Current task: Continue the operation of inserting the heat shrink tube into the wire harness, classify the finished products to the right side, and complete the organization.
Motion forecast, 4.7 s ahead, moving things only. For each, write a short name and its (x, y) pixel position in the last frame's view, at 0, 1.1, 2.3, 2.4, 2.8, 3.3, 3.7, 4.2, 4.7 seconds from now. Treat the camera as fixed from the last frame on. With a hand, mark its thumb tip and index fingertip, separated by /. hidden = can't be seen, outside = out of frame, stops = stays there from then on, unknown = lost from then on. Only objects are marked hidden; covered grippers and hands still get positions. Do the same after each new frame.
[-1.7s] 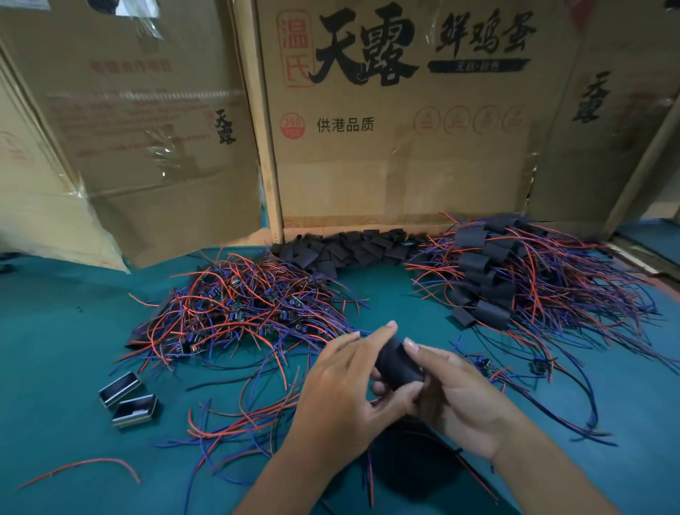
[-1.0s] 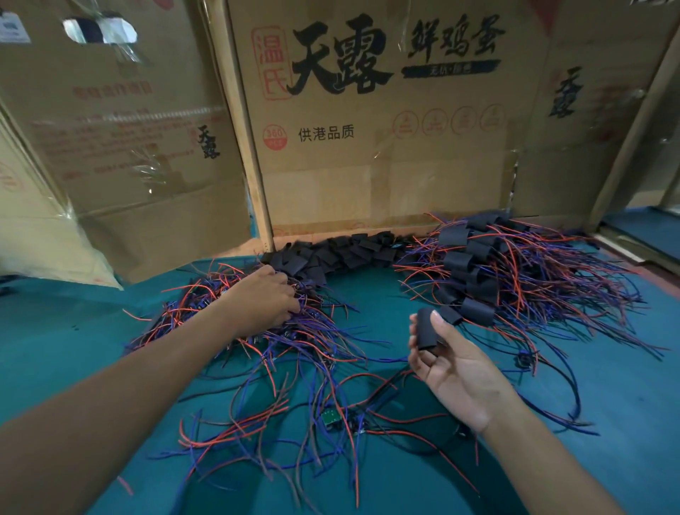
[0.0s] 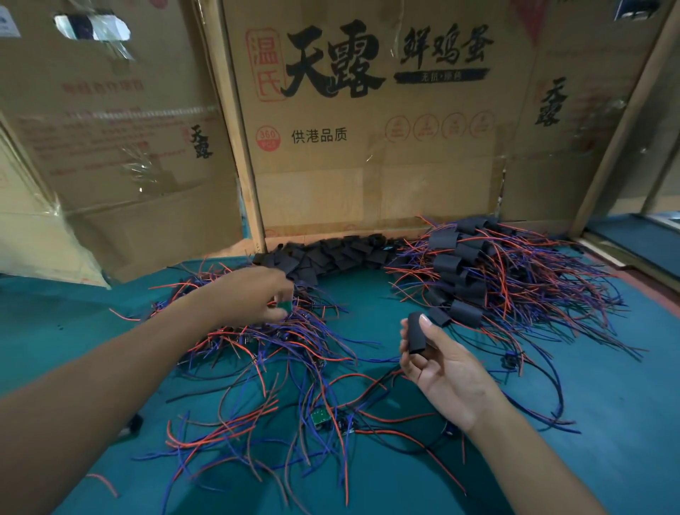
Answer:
black heat shrink tube: (416, 332) (410, 335) (405, 324) (407, 321) (408, 321) (411, 320) (375, 351) (362, 368) (363, 364)
wire harness with small circuit board: (284, 306) (306, 341) (306, 344) (307, 345) (325, 363) (319, 388) (310, 378) (335, 360) (344, 360)
left hand: (290, 311)/(287, 302) (294, 317)/(325, 327) (313, 347)/(306, 380) (314, 347)/(308, 379) (326, 366)/(322, 382) (328, 388)/(321, 379) (348, 382)/(325, 371) (346, 371)/(335, 361) (342, 365)/(343, 357)
right hand: (418, 322)/(398, 323) (410, 326)/(391, 324) (392, 337)/(397, 305) (395, 335)/(400, 302) (395, 335)/(398, 300) (396, 335)/(400, 300) (369, 362)/(362, 328) (353, 381)/(345, 345) (352, 378)/(349, 345)

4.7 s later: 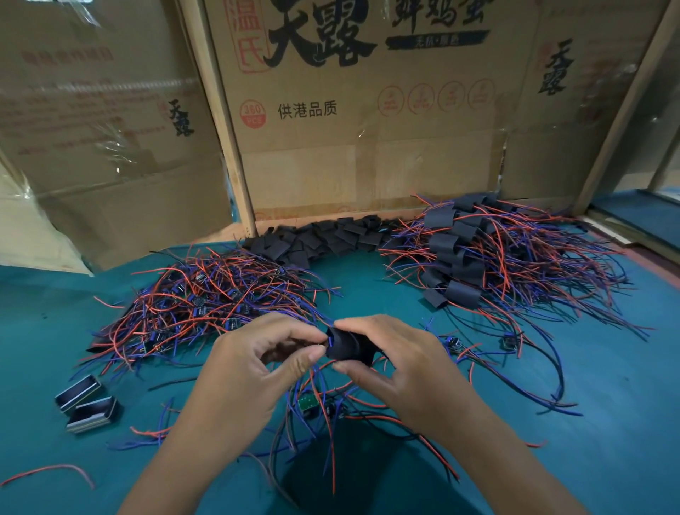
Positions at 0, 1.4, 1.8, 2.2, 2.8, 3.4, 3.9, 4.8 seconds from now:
black heat shrink tube: hidden hidden hidden hidden (325, 330) (349, 340) (370, 324) (382, 316)
left hand: (325, 348)/(326, 340) (315, 329)/(306, 309) (332, 358)/(324, 365) (334, 353)/(323, 368) (342, 344)/(305, 298) (314, 375)/(310, 330) (286, 271)/(271, 272) (268, 247)/(283, 252)
right hand: (337, 361)/(335, 327) (442, 189)/(459, 187) (310, 251)/(325, 262) (313, 252)/(319, 261) (329, 342)/(345, 352) (347, 339)/(348, 332) (373, 320)/(357, 319) (378, 318)/(375, 304)

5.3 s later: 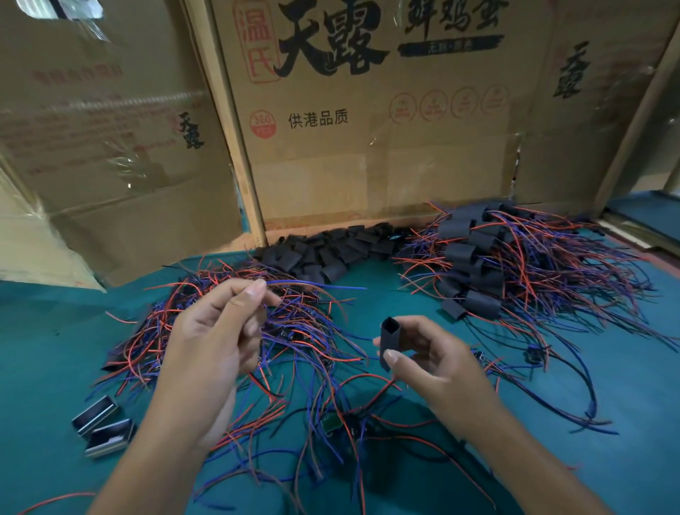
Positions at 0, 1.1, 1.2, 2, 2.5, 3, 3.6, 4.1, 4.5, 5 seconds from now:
black heat shrink tube: (390, 342) (374, 356) (376, 354) (378, 361) (366, 359) (365, 360) (365, 358) (360, 361) (360, 363) (341, 379)
wire harness with small circuit board: (255, 303) (242, 335) (242, 337) (257, 348) (338, 353) (336, 359) (333, 349) (333, 354) (336, 358) (319, 378)
left hand: (259, 290)/(274, 309) (252, 304)/(253, 330) (256, 312)/(258, 335) (272, 340)/(261, 358) (349, 348)/(337, 350) (329, 336)/(325, 354) (323, 338)/(330, 348) (327, 346)/(332, 352) (333, 352)/(329, 357) (338, 381)/(324, 376)
right hand: (386, 353)/(381, 332) (385, 355)/(353, 333) (385, 353)/(353, 333) (386, 363)/(363, 349) (366, 372)/(356, 335) (368, 370)/(358, 336) (364, 371)/(365, 338) (357, 375)/(360, 340) (356, 377)/(359, 342) (339, 391)/(340, 358)

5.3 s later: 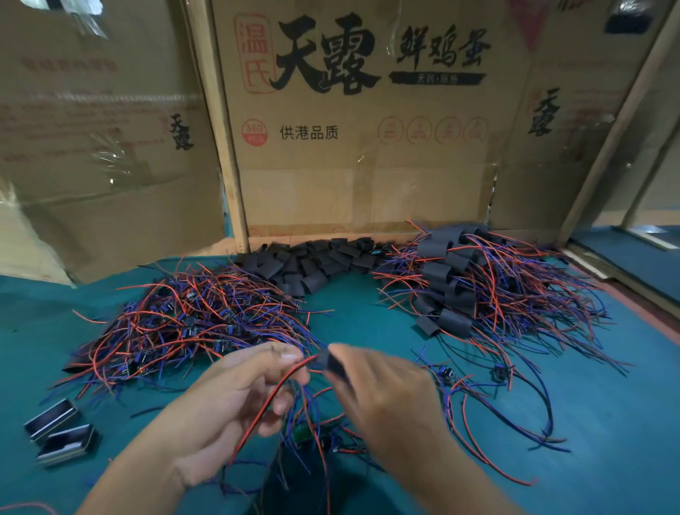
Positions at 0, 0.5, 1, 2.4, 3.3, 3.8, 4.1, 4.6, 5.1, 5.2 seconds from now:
black heat shrink tube: (335, 366) (427, 212) hidden hidden hidden hidden hidden hidden hidden hidden
wire harness with small circuit board: (314, 362) (418, 215) hidden hidden hidden hidden hidden hidden hidden hidden
black heat shrink tube: hidden hidden hidden (389, 369) (369, 328) (370, 331) (381, 328) (384, 328) (349, 354) (351, 350)
wire harness with small circuit board: hidden hidden hidden (231, 276) (278, 265) (291, 273) (295, 282) (296, 288) (312, 329) (311, 326)
left hand: (288, 354)/(303, 363) (237, 330)/(242, 347) (266, 352)/(251, 373) (248, 279)/(244, 271) (286, 247)/(288, 276) (300, 256)/(298, 286) (306, 266)/(302, 298) (311, 271)/(303, 304) (343, 337)/(337, 337) (332, 345)/(332, 324)
right hand: (330, 367)/(337, 352) (424, 213)/(441, 202) (317, 277)/(305, 267) (368, 340)/(360, 321) (346, 334)/(353, 319) (349, 332)/(352, 332) (360, 326)/(363, 329) (364, 325)/(370, 332) (330, 362)/(333, 330) (334, 357)/(339, 322)

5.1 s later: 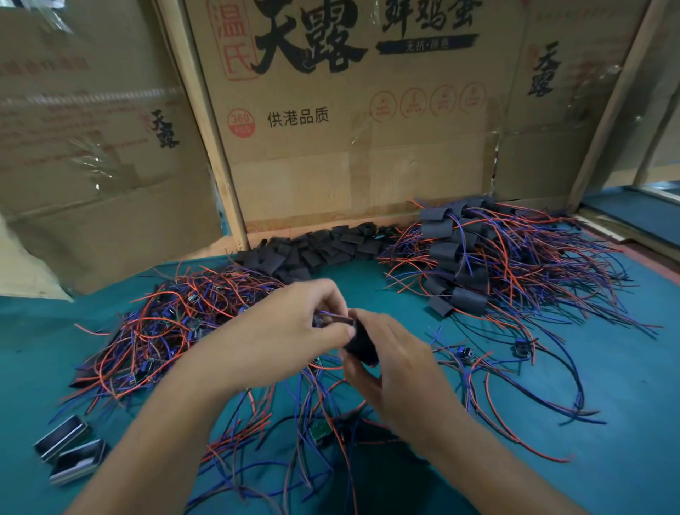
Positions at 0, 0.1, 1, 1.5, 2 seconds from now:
black heat shrink tube: (361, 342) (363, 337) (385, 328) (379, 330) (370, 335)
wire harness with small circuit board: (320, 319) (318, 316) (349, 318) (364, 325) (351, 334)
left hand: (354, 325)/(348, 325) (343, 334)/(341, 312) (351, 326)/(354, 319) (356, 327)/(358, 325) (354, 331)/(345, 328)
right hand: (342, 352)/(342, 319) (346, 347)/(348, 310) (367, 340)/(367, 303) (365, 342)/(363, 294) (363, 352)/(356, 309)

